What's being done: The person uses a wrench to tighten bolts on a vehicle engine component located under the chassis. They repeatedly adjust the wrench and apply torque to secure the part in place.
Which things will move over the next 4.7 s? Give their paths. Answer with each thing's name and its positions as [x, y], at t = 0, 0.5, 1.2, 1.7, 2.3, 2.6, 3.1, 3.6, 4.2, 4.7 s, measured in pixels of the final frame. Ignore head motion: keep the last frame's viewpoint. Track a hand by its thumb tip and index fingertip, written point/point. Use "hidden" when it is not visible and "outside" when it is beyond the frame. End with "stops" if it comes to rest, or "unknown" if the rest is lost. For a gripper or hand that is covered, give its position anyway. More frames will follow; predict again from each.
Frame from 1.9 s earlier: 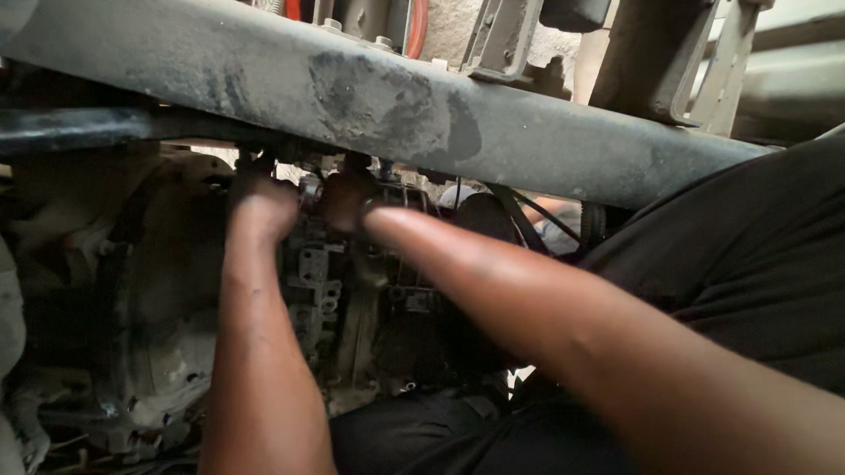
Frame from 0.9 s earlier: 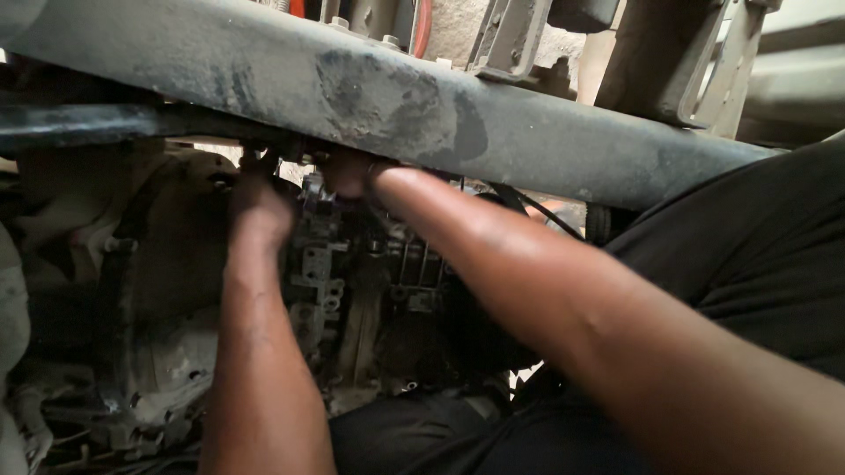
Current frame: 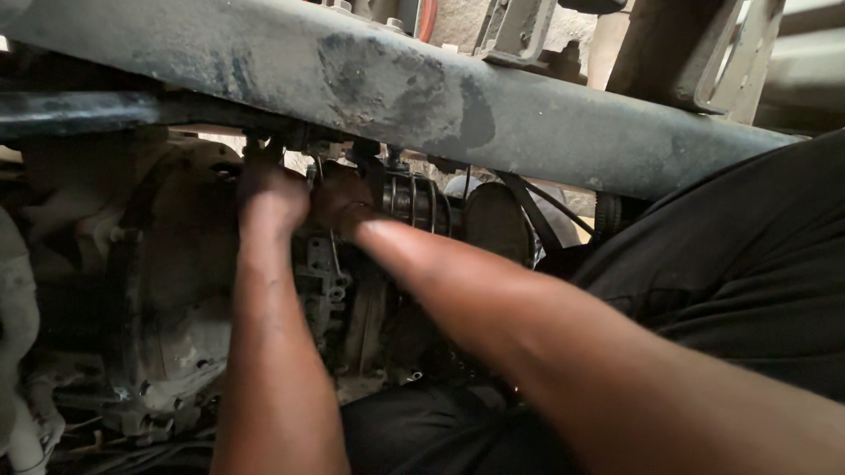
silver offset ring wrench: [327, 224] [349, 201] [352, 206] [331, 223] [317, 221] [311, 216] [363, 188] [340, 222] [358, 195] [354, 209]
left hand: [287, 187]/[266, 153] [290, 179]/[267, 139] [289, 181]/[281, 152] [291, 183]/[286, 152] [290, 190]/[287, 173] [291, 186]/[282, 178] [289, 197]/[275, 189] [288, 189]/[281, 179] [290, 191]/[278, 161] [287, 182]/[281, 162]
right hand: [314, 208]/[323, 198] [324, 173]/[316, 157] [334, 176]/[329, 162] [326, 209]/[324, 203] [315, 205]/[319, 199] [313, 199]/[319, 191] [332, 173]/[335, 173] [334, 207]/[337, 201] [326, 178]/[324, 177] [340, 189]/[340, 189]

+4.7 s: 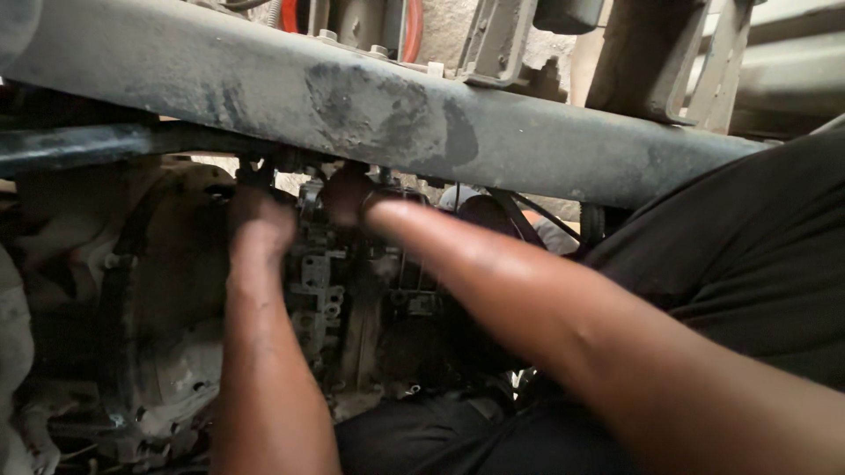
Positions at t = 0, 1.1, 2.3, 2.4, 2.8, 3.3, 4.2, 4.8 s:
silver offset ring wrench: [347, 224] [354, 217] [335, 235] [353, 201] [345, 237] [326, 242] [324, 242] [318, 242]
left hand: [281, 201]/[274, 182] [279, 212]/[272, 176] [284, 199]/[271, 161] [284, 203]/[271, 162] [280, 201]/[272, 169] [285, 209]/[272, 184] [282, 205]/[272, 162] [284, 194]/[273, 162]
right hand: [333, 205]/[334, 205] [325, 197]/[324, 196] [314, 216]/[320, 215] [319, 199]/[326, 201] [333, 220]/[338, 214] [311, 223]/[315, 210] [308, 222]/[316, 212] [314, 220]/[321, 213]

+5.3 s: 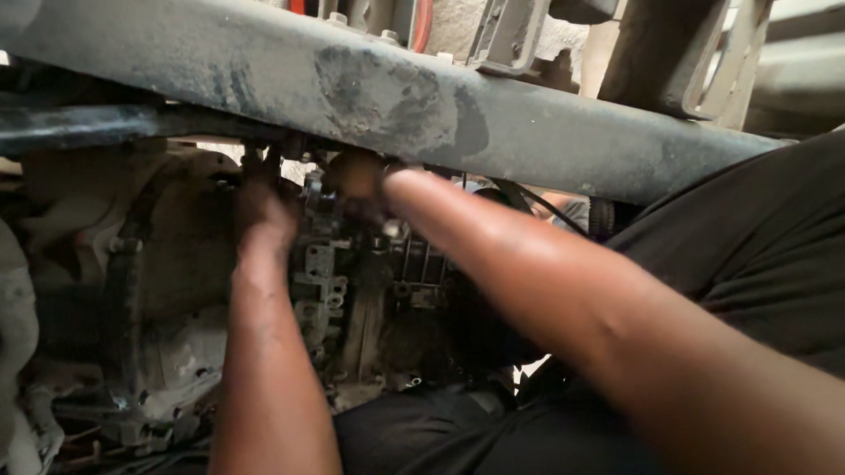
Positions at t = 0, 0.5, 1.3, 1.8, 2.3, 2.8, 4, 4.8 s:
silver offset ring wrench: [354, 203] [313, 232] [348, 218] [321, 231] [353, 210] [328, 233] [346, 220] [355, 196]
right hand: [337, 192]/[332, 184] [311, 222]/[319, 210] [333, 196]/[341, 195] [307, 216]/[318, 214] [332, 186]/[333, 181] [325, 220]/[330, 213] [338, 204]/[339, 202] [322, 180]/[326, 190]

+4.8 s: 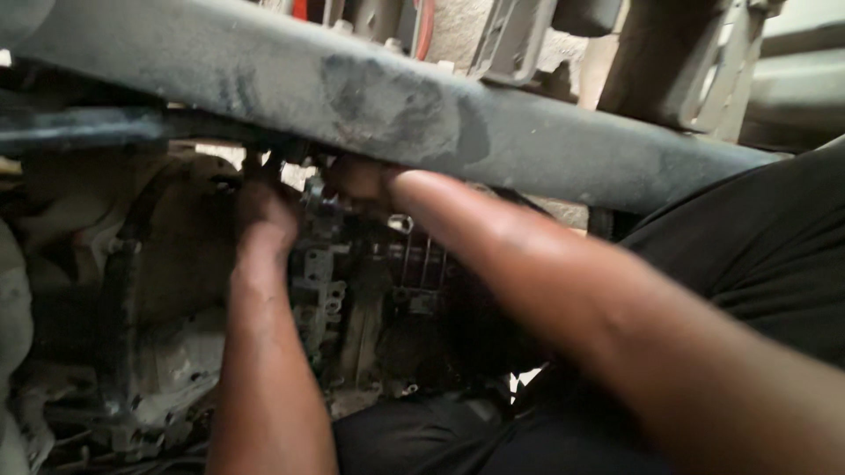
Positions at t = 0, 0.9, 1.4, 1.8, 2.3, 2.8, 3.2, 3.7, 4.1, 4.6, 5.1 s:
silver offset ring wrench: [357, 199] [330, 236] [357, 212] [358, 215] [319, 233] [358, 210] [352, 234] [342, 226] [355, 218] [316, 232] [360, 210]
left hand: [290, 194]/[271, 159] [284, 200]/[269, 173] [290, 195]/[276, 152] [285, 193]/[275, 150] [287, 194]/[280, 196] [287, 198]/[275, 174] [288, 188]/[278, 153] [286, 191]/[276, 147] [284, 194]/[275, 171] [283, 196]/[276, 147] [285, 186]/[277, 143]
right hand: [324, 183]/[327, 193] [314, 211]/[322, 209] [335, 177]/[336, 172] [347, 196]/[346, 188] [309, 212]/[320, 202] [336, 188]/[338, 185] [338, 213]/[347, 210] [317, 206]/[320, 202] [346, 201]/[346, 194] [308, 214]/[316, 207] [348, 197]/[352, 190]

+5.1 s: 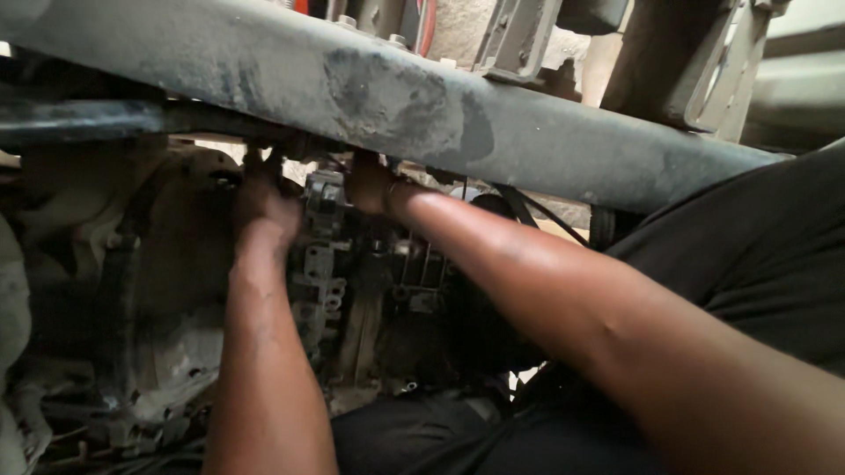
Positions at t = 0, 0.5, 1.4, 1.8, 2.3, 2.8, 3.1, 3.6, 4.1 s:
silver offset ring wrench: [363, 207] [315, 229] [360, 208] [328, 233] [349, 212] [348, 234] [323, 234] [324, 233] [362, 209]
left hand: [289, 182]/[282, 139] [291, 190]/[278, 153] [292, 191]/[280, 162] [288, 190]/[274, 151] [288, 192]/[280, 170] [292, 190]/[281, 158] [287, 190]/[279, 154] [290, 191]/[281, 147] [293, 191]/[282, 159]
right hand: [351, 194]/[356, 188] [311, 212]/[320, 204] [346, 189]/[349, 187] [324, 211]/[327, 206] [327, 200]/[331, 195] [337, 214]/[342, 208] [309, 219]/[322, 214] [313, 202]/[320, 189] [331, 175]/[325, 166]

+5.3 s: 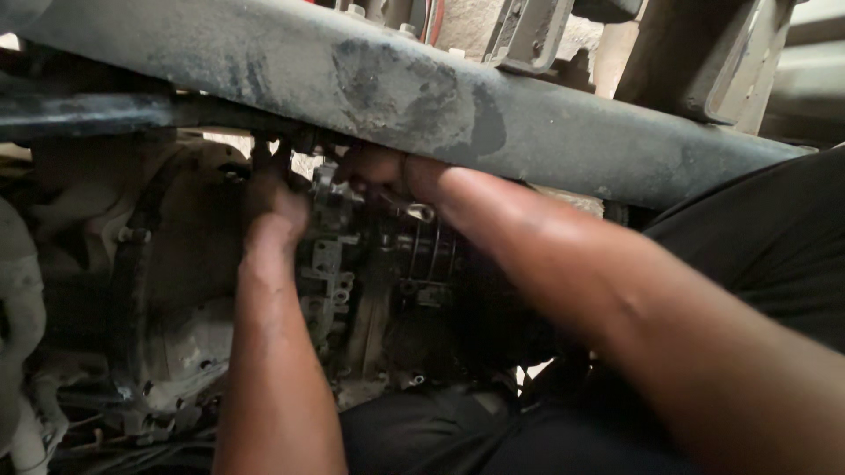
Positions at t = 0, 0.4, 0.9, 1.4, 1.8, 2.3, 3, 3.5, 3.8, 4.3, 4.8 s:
silver offset ring wrench: [372, 190] [361, 217] [320, 230] [371, 205] [323, 232] [346, 228] [324, 232] [361, 208] [363, 220] [329, 234] [353, 224]
left hand: [294, 188]/[281, 169] [298, 182]/[288, 139] [298, 199]/[283, 189] [291, 197]/[283, 177] [292, 194]/[288, 144] [293, 195]/[279, 163] [291, 194]/[272, 149] [294, 200]/[282, 170] [294, 198]/[286, 162] stops
right hand: [337, 181]/[339, 175] [345, 192]/[340, 179] [312, 210]/[323, 201] [358, 188]/[363, 185] [319, 221]/[327, 213] [333, 205]/[336, 202] [317, 207]/[323, 200] [344, 194]/[343, 186] [350, 201]/[354, 190] [317, 214]/[328, 201] [336, 205]/[340, 207]

